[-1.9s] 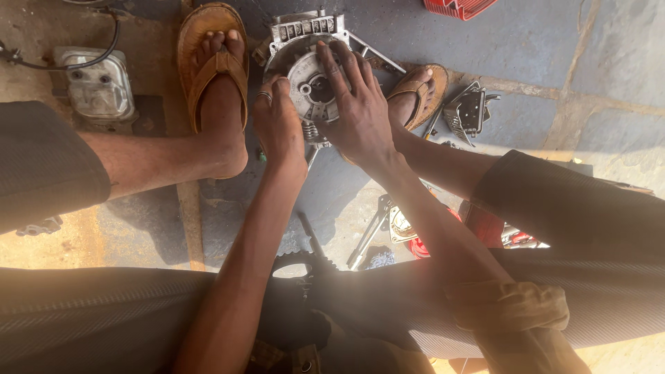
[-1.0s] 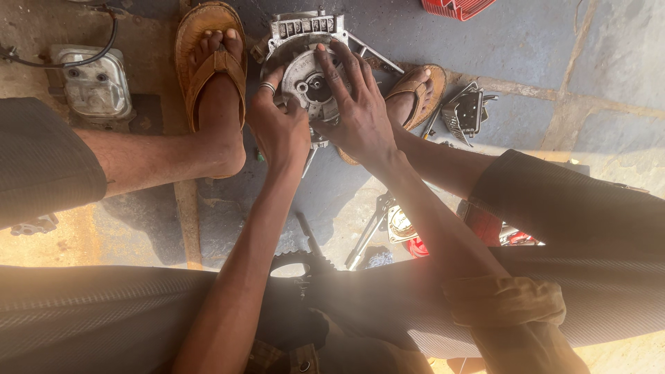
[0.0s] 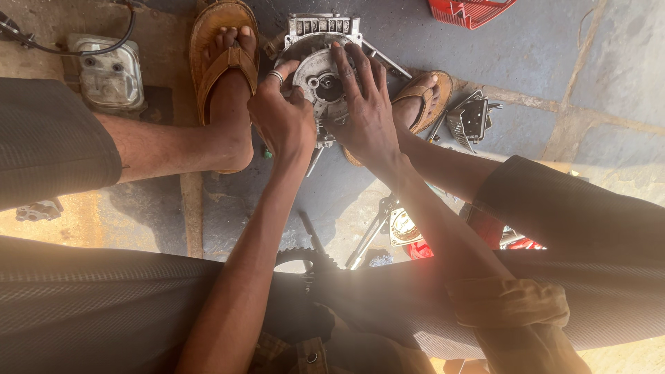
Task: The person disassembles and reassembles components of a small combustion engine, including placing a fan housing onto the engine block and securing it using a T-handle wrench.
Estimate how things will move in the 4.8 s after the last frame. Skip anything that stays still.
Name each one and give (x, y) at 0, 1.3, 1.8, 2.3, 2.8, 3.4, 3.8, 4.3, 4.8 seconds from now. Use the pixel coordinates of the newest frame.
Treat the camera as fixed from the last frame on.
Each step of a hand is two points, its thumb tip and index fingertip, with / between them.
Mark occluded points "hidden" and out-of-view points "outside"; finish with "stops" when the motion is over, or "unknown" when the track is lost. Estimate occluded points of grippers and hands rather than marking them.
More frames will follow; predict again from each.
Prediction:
round metal finned flywheel: (322, 79) (326, 78) (326, 81) (327, 81) (328, 80) (333, 67) (338, 43) (331, 19) (330, 21)
small aluminium engine block: (321, 73) (326, 78) (326, 81) (325, 81) (326, 77) (330, 63) (332, 57) (327, 42) (327, 41)
steel T-handle wrench: (372, 55) (372, 55) (372, 55) (372, 55) (372, 55) (372, 55) (372, 55) (372, 55) (359, 97)
left hand: (299, 90)/(295, 64) (317, 89)/(272, 42) (312, 92)/(279, 53) (313, 93)/(284, 56) (313, 90)/(279, 52) (321, 77)/(281, 38) (324, 43)/(287, 8) (315, 8)/outside (317, 10)/outside
right hand: (323, 121)/(338, 43) (325, 126)/(343, 41) (337, 109)/(350, 39) (344, 100)/(356, 47) (343, 88)/(354, 50) (349, 71)/(357, 37) (362, 41)/(363, 25) (373, 107)/(379, 88) (344, 114)/(348, 115)

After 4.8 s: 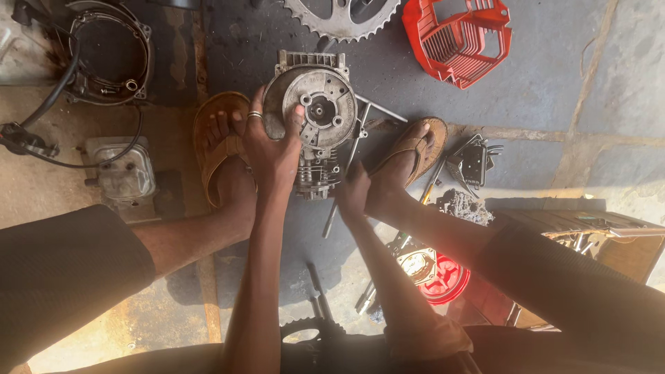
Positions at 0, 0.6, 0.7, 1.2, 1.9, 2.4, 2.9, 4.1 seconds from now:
steel T-handle wrench: (355, 143) (447, 130) (411, 158) (418, 193) (417, 131) (480, 183) (400, 151) (350, 159)
left hand: (302, 103)/(268, 85) (302, 105)/(263, 86) (302, 107)/(262, 90) (304, 101)/(264, 84) (308, 103)/(265, 89) (308, 102)/(267, 85) (306, 104)/(269, 87) (279, 108)/(269, 83)
right hand: (341, 166)/(346, 165) (425, 212)/(416, 191) (408, 245)/(404, 221) (402, 272)/(410, 247) (396, 227)/(397, 199) (424, 252)/(424, 225) (392, 230)/(391, 208) (361, 234)/(364, 214)

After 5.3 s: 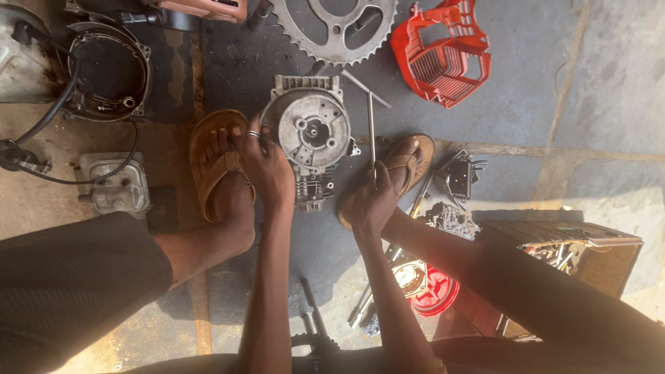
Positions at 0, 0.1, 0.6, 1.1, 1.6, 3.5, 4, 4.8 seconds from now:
round metal finned flywheel: (312, 130) (311, 126) (306, 121) (307, 118) (349, 135) (319, 144) (342, 115) (337, 128)
small aluminium engine block: (311, 143) (310, 139) (306, 127) (303, 120) (316, 114) (318, 151) (341, 101) (335, 118)
steel T-handle wrench: (372, 130) (364, 124) (353, 105) (367, 97) stops
left hand: (265, 128)/(267, 112) (264, 121)/(267, 108) (259, 119)/(261, 103) (266, 120)/(264, 102) (297, 121)/(309, 120) (303, 135)/(277, 131) unknown
right hand: (372, 171)/(377, 160) (365, 162)/(369, 151) (350, 155)/(357, 146) (334, 105)/(342, 96) (382, 125)/(376, 122) (352, 117)/(352, 118) (369, 94)/(368, 106) (383, 80)/(376, 104)

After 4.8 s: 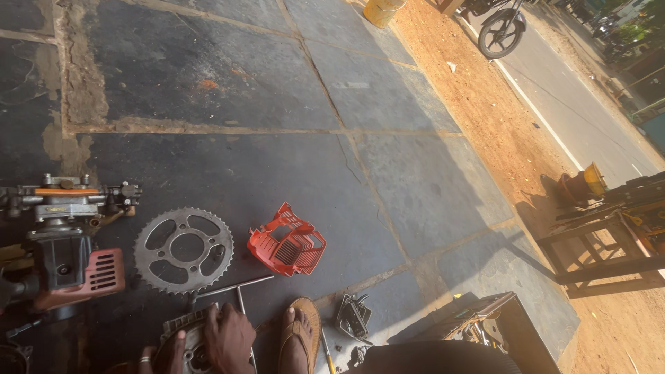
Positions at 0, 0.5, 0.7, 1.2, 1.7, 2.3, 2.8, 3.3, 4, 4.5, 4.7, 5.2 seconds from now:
round metal finned flywheel: (197, 355) (204, 346) (201, 345) (205, 335) (211, 332) (209, 334) (208, 329) (210, 330) (209, 329) (214, 329) (211, 328) (208, 328)
small aluminium engine block: (192, 347) (207, 368) (205, 368) (209, 357) (214, 352) (209, 356) (208, 350) stops
steel T-handle wrench: (241, 303) (241, 303) (241, 303) (241, 303) (243, 297) (271, 307) (269, 368) outside (265, 373) (254, 364) (366, 351) (246, 364)
right hand: (224, 297)/(230, 313) (211, 297)/(218, 313) (210, 291)/(217, 311) (213, 283)/(221, 303) (258, 357)/(262, 348) (276, 338)/(270, 346) outside outside outside outside outside outside

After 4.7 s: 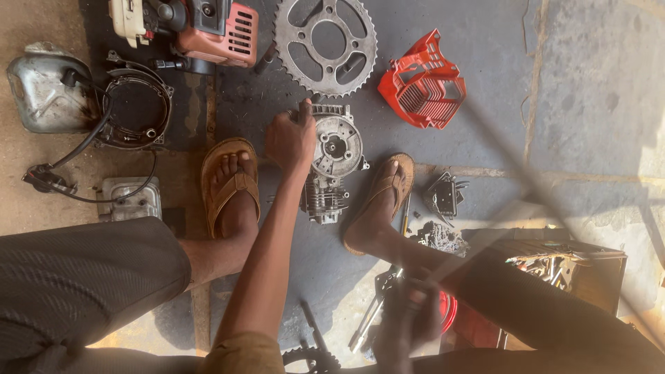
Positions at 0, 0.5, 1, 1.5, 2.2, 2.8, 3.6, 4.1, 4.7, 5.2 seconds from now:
steel T-handle wrench: (499, 229) (366, 188) (420, 184) (370, 189) (358, 205) (389, 221) (383, 201) (365, 170) (367, 189) (347, 207)
right hand: (402, 279)/(396, 269) (367, 252)/(358, 250) (390, 246)/(387, 248) (369, 253)/(357, 255) (364, 267)/(354, 265) (402, 296)/(389, 289) (382, 262)/(371, 259) (367, 240)/(357, 240) (370, 251)/(361, 258) (356, 266)/(350, 262)

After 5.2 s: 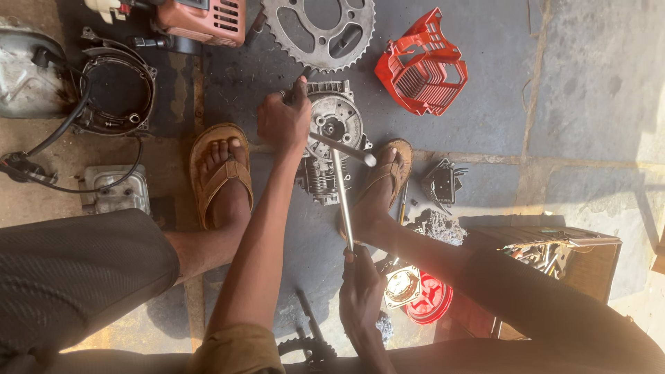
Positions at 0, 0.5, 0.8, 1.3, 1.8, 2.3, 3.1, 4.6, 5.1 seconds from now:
round metal finned flywheel: (334, 127) (331, 126) (333, 126) (330, 142) (328, 137) (328, 137) (332, 145) hidden (307, 228)
steel T-handle wrench: (342, 192) (394, 186) (409, 178) (376, 119) (348, 90) (325, 72) stops
left hand: (304, 77)/(299, 100) (303, 78)/(295, 101) (301, 78)/(293, 101) (311, 86)/(300, 106) (311, 84)/(301, 103) (309, 83)/(299, 103) (320, 94)/(306, 108) (311, 73)/(303, 92) (309, 71)/(301, 90)
right hand: (351, 253)/(344, 249) (389, 251)/(380, 250) (391, 244)/(381, 244) (382, 173)/(384, 171) (352, 178)/(353, 180) (361, 151)/(370, 136) (306, 168)/(335, 115) (304, 276)/(304, 237) (324, 194)/(327, 193)

